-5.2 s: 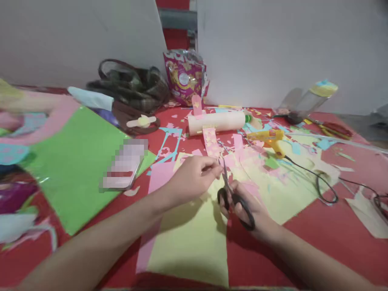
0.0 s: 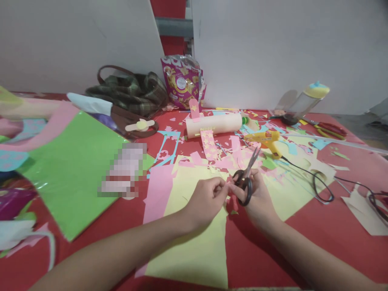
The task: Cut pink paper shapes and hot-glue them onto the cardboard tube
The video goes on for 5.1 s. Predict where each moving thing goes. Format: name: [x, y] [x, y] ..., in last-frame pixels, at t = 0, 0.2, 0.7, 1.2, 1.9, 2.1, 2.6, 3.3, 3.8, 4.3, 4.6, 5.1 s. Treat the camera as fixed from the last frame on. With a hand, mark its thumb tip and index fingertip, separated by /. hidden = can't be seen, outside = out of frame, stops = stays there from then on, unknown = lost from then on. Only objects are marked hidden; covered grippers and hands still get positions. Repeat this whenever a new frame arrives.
black-handled scissors: [246, 175] [247, 174] [249, 173] [249, 173] [239, 177] [238, 179] [237, 181] [247, 166] [235, 177] [222, 205] [228, 189] [235, 182]
small pink paper cutout: [229, 184] [229, 184] [229, 182] [229, 183] [224, 189] [223, 190] [221, 193] hidden hidden hidden hidden hidden
left hand: [230, 186]/[229, 198] [229, 185]/[229, 198] [230, 179]/[232, 190] [231, 180]/[229, 188] [207, 161]/[202, 170] [192, 153]/[189, 159] [173, 166]/[170, 168] [187, 168]/[189, 167] [201, 201]/[198, 188] [196, 197]/[193, 192] [218, 223]/[212, 200] [216, 202]/[217, 197]
right hand: [231, 185]/[245, 180] [231, 184]/[245, 179] [233, 182]/[245, 177] [232, 183]/[244, 179] [226, 188]/[237, 182] [226, 189]/[237, 184] [224, 191]/[239, 186] [241, 175]/[249, 168] [230, 185]/[238, 178] [229, 215]/[225, 206] [226, 202]/[233, 192] [227, 195]/[238, 183]

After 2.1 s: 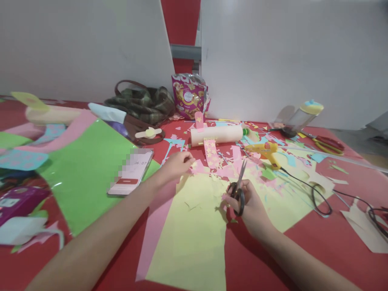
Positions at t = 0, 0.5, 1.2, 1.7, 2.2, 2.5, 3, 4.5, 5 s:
black-handled scissors: [238, 188] [237, 189] [246, 176] [235, 185] [223, 212] [229, 197] [235, 190] [224, 197] [224, 196]
small pink paper cutout: [224, 197] [222, 201] hidden hidden hidden hidden hidden [212, 218] [212, 218]
left hand: [195, 161]/[193, 167] [177, 172]/[174, 174] [190, 175]/[192, 174] [202, 208]/[200, 195] [197, 203]/[195, 199] [218, 230]/[213, 207] [217, 210]/[218, 204] [196, 180]/[195, 170] [192, 203]/[191, 192]
right hand: [226, 197]/[237, 192] [225, 198]/[238, 194] [241, 184]/[249, 178] [230, 193]/[238, 186] [229, 223]/[225, 213] [226, 209]/[233, 199] [227, 203]/[238, 191] [230, 206]/[231, 199] [230, 205]/[231, 198]

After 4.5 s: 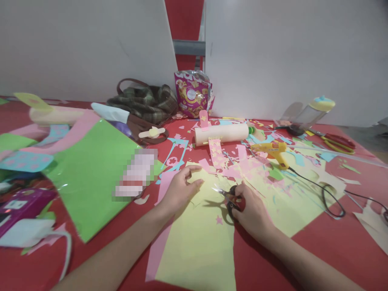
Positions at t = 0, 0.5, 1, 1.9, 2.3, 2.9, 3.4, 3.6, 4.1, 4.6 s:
black-handled scissors: [231, 198] [232, 198] [235, 195] [234, 197] [230, 203] [231, 201] [237, 195] [238, 196] [228, 197] [227, 198]
small yellow paper scrap: [197, 200] [197, 200] [200, 194] [223, 203] [221, 207] [224, 206] [222, 203] [214, 193] [213, 165] [213, 166]
left hand: [202, 181]/[201, 170] [199, 204]/[197, 193] [198, 200]/[198, 198] [221, 212]/[223, 202] [225, 215]/[229, 206] [225, 210]/[226, 203] [220, 205]/[213, 219] [214, 188]/[206, 199] [213, 168]/[203, 176] [211, 169]/[200, 173]
right hand: [238, 208]/[239, 201] [238, 207]/[239, 199] [237, 207]/[242, 197] [230, 212]/[242, 199] [232, 213]/[238, 204] [230, 213]/[238, 202] [232, 205]/[242, 198] [243, 205]/[240, 199] [235, 207]/[230, 204] [232, 209]/[228, 206]

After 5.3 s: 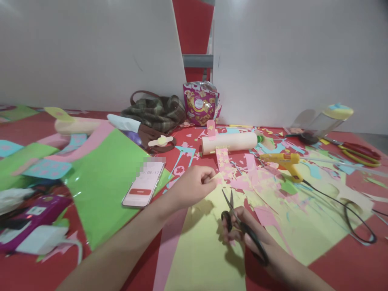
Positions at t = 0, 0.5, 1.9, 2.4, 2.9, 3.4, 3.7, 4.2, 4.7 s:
small yellow paper scrap: [218, 178] [220, 182] [228, 190] [229, 192] stops
left hand: [216, 182]/[207, 188] [217, 186]/[207, 189] [226, 192]/[215, 199] [227, 194]/[215, 201] [225, 195]/[216, 203] [226, 196]/[215, 203] [224, 197]/[215, 204] [226, 198]/[215, 203] [230, 198]/[216, 204]
right hand: [244, 236]/[235, 228] [246, 235]/[238, 231] [251, 236]/[241, 231] stops

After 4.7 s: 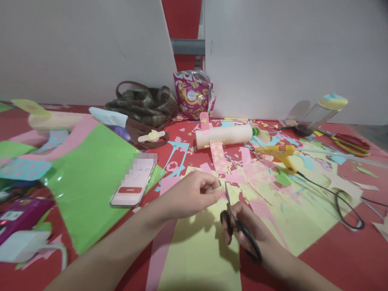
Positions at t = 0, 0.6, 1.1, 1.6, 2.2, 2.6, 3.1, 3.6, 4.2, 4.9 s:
black-handled scissors: [232, 214] [240, 211] [240, 211] [238, 211] [238, 213] [236, 212] [253, 198] [249, 202] [252, 199] [252, 199]
small yellow paper scrap: [223, 188] [233, 196] [233, 196] [234, 197] [235, 200] [236, 199] [236, 211] [232, 215] [234, 208] [233, 207]
left hand: [223, 193]/[209, 200] [233, 190]/[222, 203] [235, 190]/[223, 203] [235, 190]/[226, 204] [236, 192]/[228, 206] [235, 191]/[228, 206] [237, 215]/[224, 220] [229, 225]/[219, 219] [233, 210]/[224, 217] [233, 209]/[226, 219]
right hand: [240, 233]/[236, 227] [248, 225]/[237, 220] [247, 223]/[237, 220] [242, 221]/[237, 223] [239, 224]/[239, 226] [236, 222]/[238, 224] [240, 208]/[249, 201] [234, 218]/[244, 206] [237, 208]/[248, 202] [237, 207]/[249, 203]

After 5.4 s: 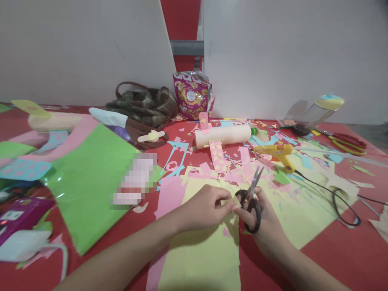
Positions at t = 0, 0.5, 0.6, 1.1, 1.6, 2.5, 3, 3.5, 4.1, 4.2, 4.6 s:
black-handled scissors: [250, 197] [236, 208] [236, 210] stops
small yellow paper scrap: [232, 203] [222, 178] [222, 179] [226, 187] [226, 187] [226, 186] stops
left hand: [234, 202]/[227, 216] [222, 177]/[217, 190] [223, 179]/[216, 192] [228, 185]/[218, 199] [226, 187]/[217, 199] [225, 186]/[218, 199] [225, 186]/[219, 200] [225, 186]/[218, 199] [225, 185]/[221, 199] stops
right hand: [235, 206]/[247, 199] [242, 224]/[238, 213] [242, 230]/[235, 217] [242, 227]/[235, 216] [243, 227]/[235, 219] [245, 227]/[236, 219] [246, 228]/[237, 221] [245, 224]/[236, 220] [242, 225]/[237, 220] stops

